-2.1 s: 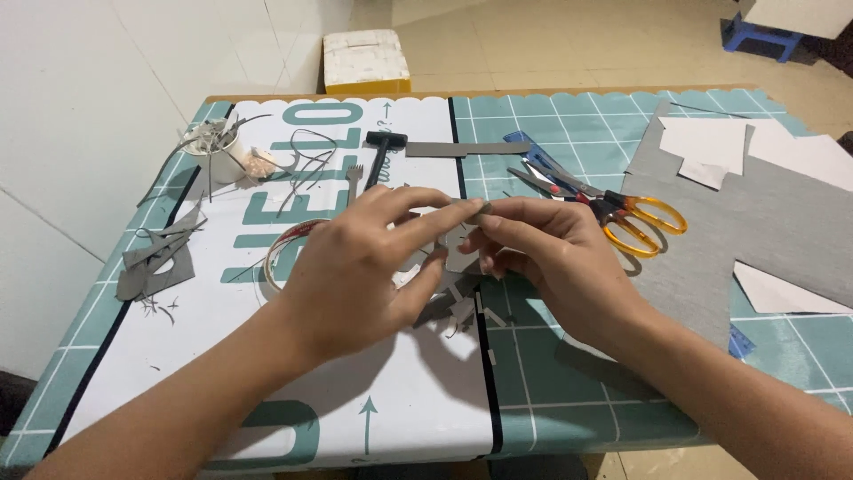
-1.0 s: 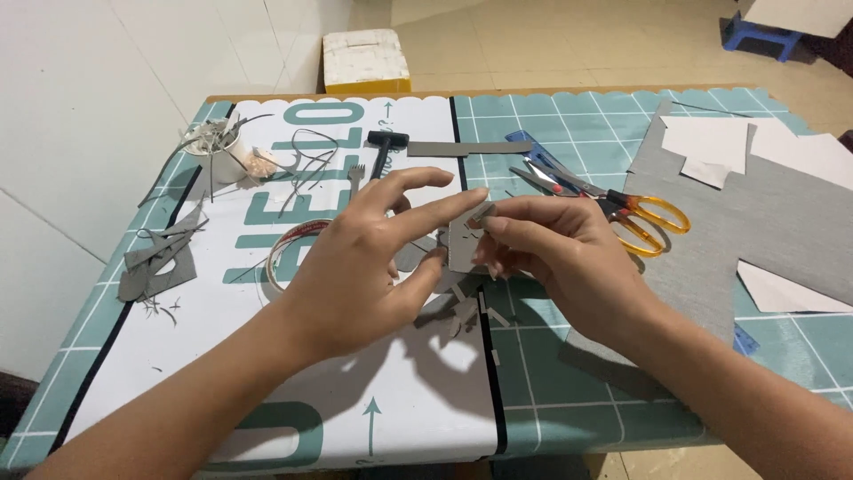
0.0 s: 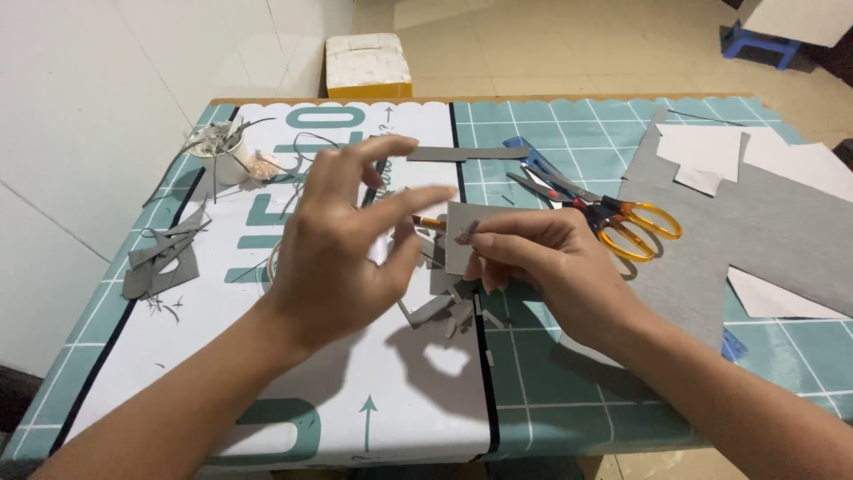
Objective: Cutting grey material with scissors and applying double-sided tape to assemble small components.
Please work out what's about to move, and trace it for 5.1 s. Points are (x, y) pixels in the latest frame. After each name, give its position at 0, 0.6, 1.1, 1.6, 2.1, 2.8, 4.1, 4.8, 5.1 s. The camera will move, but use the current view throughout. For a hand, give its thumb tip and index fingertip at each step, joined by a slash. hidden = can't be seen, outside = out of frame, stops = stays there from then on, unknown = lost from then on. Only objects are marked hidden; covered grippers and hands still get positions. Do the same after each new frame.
small grey letter N cutout: (467, 233) (472, 255) (482, 255) (482, 206) (551, 186) (541, 219) hidden hidden hidden
left hand: (412, 222)/(447, 189) (461, 263)/(462, 257) (469, 259)/(462, 260) (452, 241)/(459, 248) (464, 238)/(482, 226) (511, 255)/(507, 219) (529, 264)/(523, 223) (551, 257)/(530, 215) (559, 256)/(574, 176)
right hand: (475, 241)/(462, 252) (488, 269)/(447, 175) (495, 263)/(428, 202) (500, 205)/(482, 191) (559, 208)/(546, 180) (557, 231)/(536, 215) (546, 234)/(569, 255) (574, 191)/(555, 199) (651, 129)/(636, 174)

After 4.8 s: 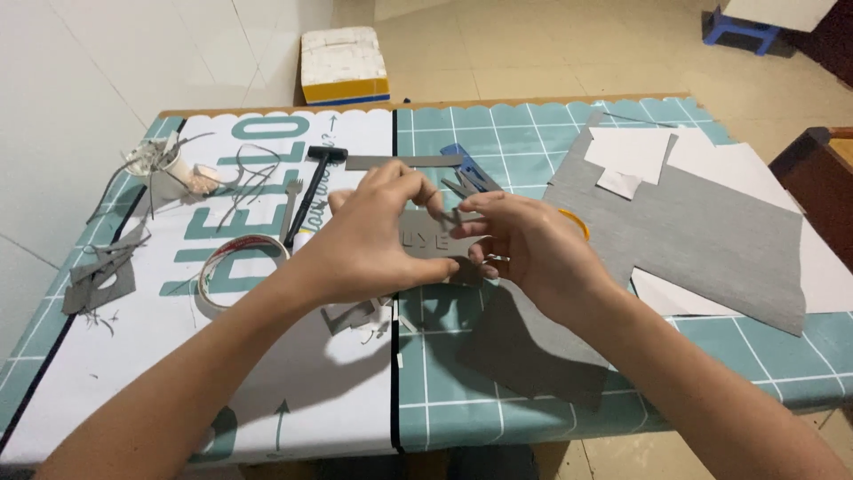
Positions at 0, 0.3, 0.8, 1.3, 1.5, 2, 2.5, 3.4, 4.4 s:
small grey letter N cutout: hidden hidden (501, 182) (499, 188) (476, 203) (467, 216) (462, 217) (469, 210) (465, 222)
left hand: (454, 265)/(438, 226) (448, 267)/(472, 190) (452, 285)/(489, 195) (471, 252)/(487, 195) (455, 219)/(460, 216) (458, 227)/(461, 210) (458, 229)/(455, 217) (422, 207)/(442, 223) (451, 224)/(463, 210)
right hand: (475, 204)/(464, 210) (542, 145)/(534, 186) (516, 171)/(500, 174) (515, 175)/(501, 190) (497, 192)/(483, 206) (478, 208)/(466, 219) (470, 214)/(457, 225) (485, 194)/(466, 206) (478, 209)/(458, 217)

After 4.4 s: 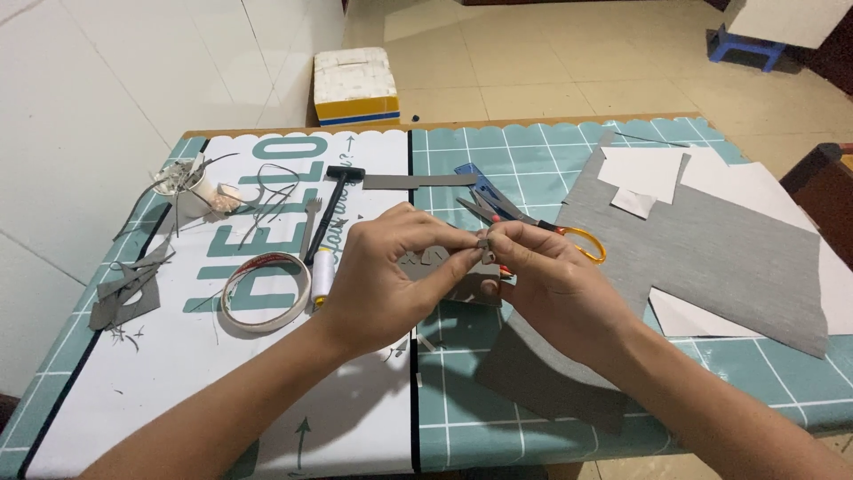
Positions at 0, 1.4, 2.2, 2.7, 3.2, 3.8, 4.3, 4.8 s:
small grey letter N cutout: (485, 248) (483, 258) (486, 258) (482, 260) (492, 240) (491, 224) (501, 267) (511, 307)
grey wallet with raised letters: (450, 268) (450, 268) (450, 268) (450, 268) (450, 268) (451, 278) (473, 299) (492, 337)
left hand: (473, 251)/(484, 237) (477, 263)/(483, 251) (478, 263)/(485, 246) (478, 261)/(471, 254) (486, 250)/(468, 210) (444, 292)/(436, 218) (475, 284)/(465, 272) (489, 321)/(487, 282)
right hand: (498, 234)/(476, 242) (487, 241)/(474, 253) (491, 248)/(461, 254) (489, 257)/(489, 260) (505, 234)/(505, 237) (495, 229)/(488, 234) (581, 209)/(568, 212) (518, 302)/(542, 346)

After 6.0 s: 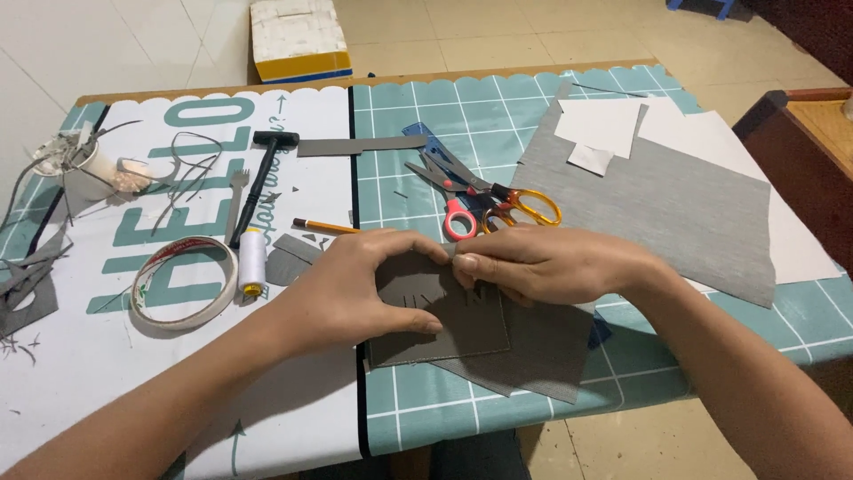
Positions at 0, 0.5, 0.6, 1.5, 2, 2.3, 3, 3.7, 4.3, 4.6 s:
small grey letter N cutout: (457, 273) (459, 278) (460, 280) (466, 293) (467, 295) hidden hidden (475, 203) hidden hidden
grey wallet with raised letters: (441, 307) (441, 307) (441, 308) (441, 307) (441, 307) (443, 308) (425, 248) (430, 200) (428, 208) (436, 220)
left hand: (442, 327)/(449, 254) (442, 328)/(450, 258) (442, 328)/(450, 260) (441, 330)/(449, 260) (441, 330)/(449, 261) (441, 330)/(447, 260) (431, 274)/(425, 195) (397, 215)/(383, 169) (418, 232)/(395, 163) (434, 240)/(407, 168)
right hand: (460, 252)/(477, 299) (467, 268)/(469, 301) (469, 272)/(468, 300) (477, 287)/(463, 292) (477, 293)/(474, 298) (481, 242)/(476, 238) (444, 244)/(439, 223) (475, 188)/(464, 191) (440, 211)/(435, 192) (428, 238)/(438, 208)

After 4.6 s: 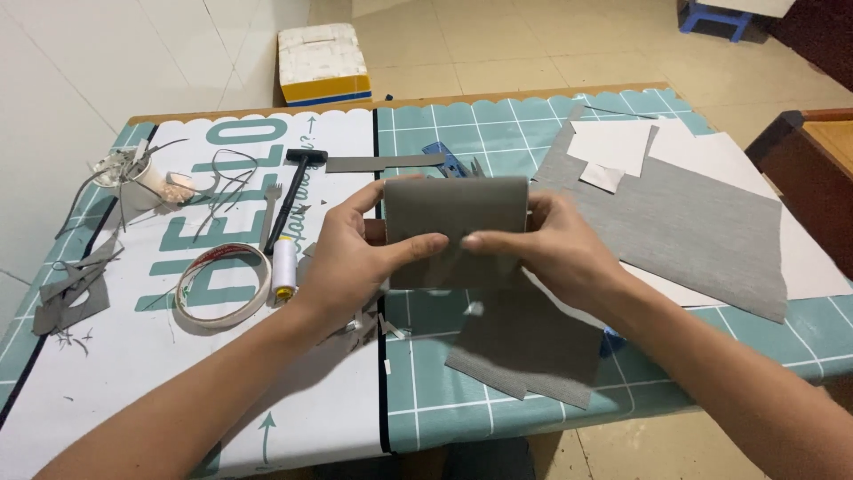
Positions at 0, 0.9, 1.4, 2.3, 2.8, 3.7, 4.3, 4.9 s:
grey wallet with raised letters: (456, 232) (452, 225) (445, 218) (421, 233) stops
orange-handled scissors: (476, 168) (476, 168) (476, 168) (476, 168) (504, 219) (519, 165) (474, 171) (412, 222)
left hand: (455, 250)/(431, 184) (426, 219)/(416, 198) (395, 212)/(391, 202) (348, 307)/(345, 315) (335, 324)/(335, 332) (332, 332)/(334, 330) (332, 274)/(340, 277) (377, 282)/(376, 268)
right hand: (449, 247)/(458, 221) (469, 235)/(469, 216) (470, 225)/(483, 184) (527, 243)/(509, 201) (530, 237)/(527, 188) (545, 190)/(541, 151) (504, 198)/(493, 148) (421, 264)/(417, 231)

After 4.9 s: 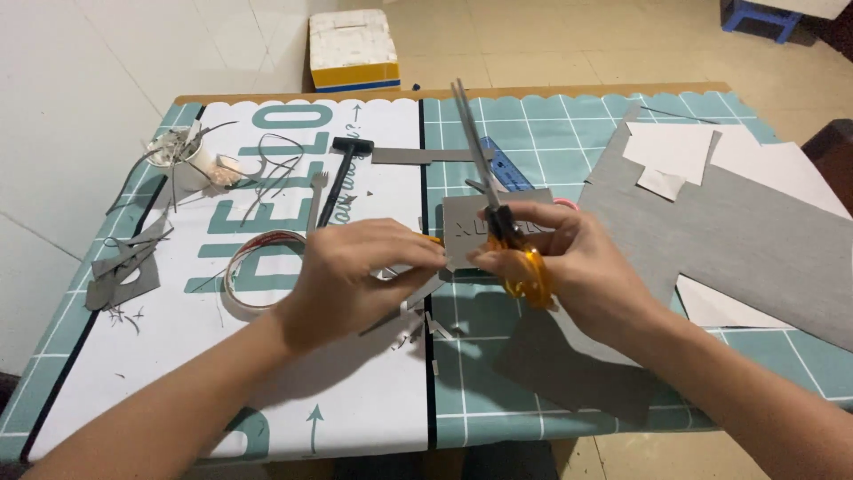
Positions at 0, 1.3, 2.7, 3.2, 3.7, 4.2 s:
orange-handled scissors: (501, 223) (487, 230) (457, 284) stops
grey frame-shaped offcut: (409, 301) (406, 291) (422, 230) stops
left hand: (440, 279)/(442, 266) (406, 273)/(417, 266) (418, 222)/(418, 219) (413, 226)/(420, 216) stops
right hand: (487, 263)/(480, 229) (492, 261)/(492, 222) (465, 319)/(455, 261) (469, 315)/(446, 266) (465, 314)/(441, 256) (464, 317)/(443, 263)

